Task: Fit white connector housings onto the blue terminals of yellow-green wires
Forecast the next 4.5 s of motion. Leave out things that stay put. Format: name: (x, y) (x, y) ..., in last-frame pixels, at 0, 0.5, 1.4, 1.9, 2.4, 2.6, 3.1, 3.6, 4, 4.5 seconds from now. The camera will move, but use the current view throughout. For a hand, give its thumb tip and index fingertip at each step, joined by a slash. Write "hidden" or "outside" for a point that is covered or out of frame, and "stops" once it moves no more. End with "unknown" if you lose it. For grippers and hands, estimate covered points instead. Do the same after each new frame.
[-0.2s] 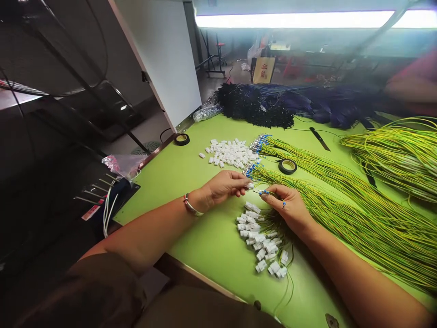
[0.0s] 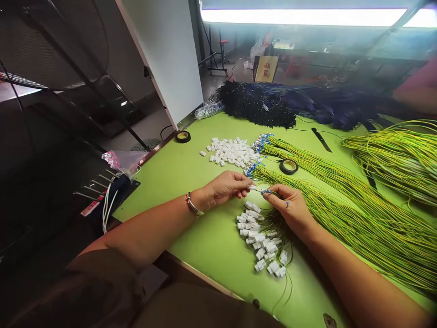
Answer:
white connector housing: (252, 187) (253, 189) (253, 194) (254, 197) (255, 199) (259, 213) (253, 208) stops
white connector housing: hidden hidden hidden hidden hidden hidden hidden (234, 164) (252, 187) (256, 193)
left hand: (257, 184)/(253, 189) (259, 185)/(252, 192) (263, 192)/(252, 202) (262, 193)/(254, 200) (262, 197)/(257, 202) (261, 208)/(260, 210) (225, 159)/(225, 158) (232, 165)/(235, 164) (256, 184)/(253, 188) (262, 188)/(260, 192)

